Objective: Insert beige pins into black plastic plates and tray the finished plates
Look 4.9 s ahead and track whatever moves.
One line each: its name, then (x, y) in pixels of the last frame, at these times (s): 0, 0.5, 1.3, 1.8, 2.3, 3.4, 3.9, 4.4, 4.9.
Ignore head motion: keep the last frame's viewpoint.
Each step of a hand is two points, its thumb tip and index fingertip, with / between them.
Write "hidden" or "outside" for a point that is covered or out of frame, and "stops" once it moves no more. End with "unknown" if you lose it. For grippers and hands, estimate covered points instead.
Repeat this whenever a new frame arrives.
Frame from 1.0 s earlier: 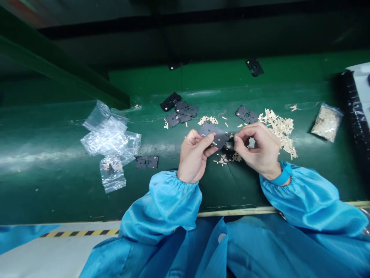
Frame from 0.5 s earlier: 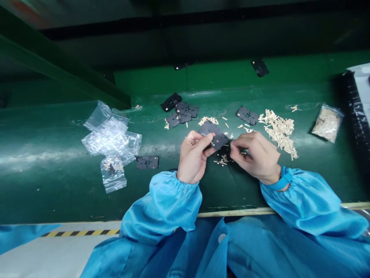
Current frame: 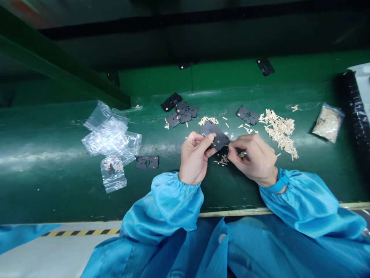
black plastic plate: (215, 136) (215, 136) (219, 138) (215, 137) (216, 137) hidden hidden (253, 72) (253, 72)
black plastic plate: (186, 65) (186, 65) (186, 65) (186, 65) (186, 65) (186, 65) (219, 39) (191, 139) (183, 131)
left hand: (215, 134)/(202, 141) (216, 134)/(203, 142) (220, 136)/(205, 144) (217, 134)/(202, 142) (221, 134)/(211, 142) (211, 128)/(211, 130) (209, 127)/(210, 130) (206, 125)/(210, 122) (194, 119)/(199, 119)
right hand: (233, 146)/(229, 148) (232, 145)/(230, 147) (233, 141)/(229, 140) (226, 149)/(228, 137) (225, 134)/(230, 137) (215, 63)/(216, 53) (219, 63)/(221, 58) (216, 133)/(216, 133) (219, 156)/(219, 158)

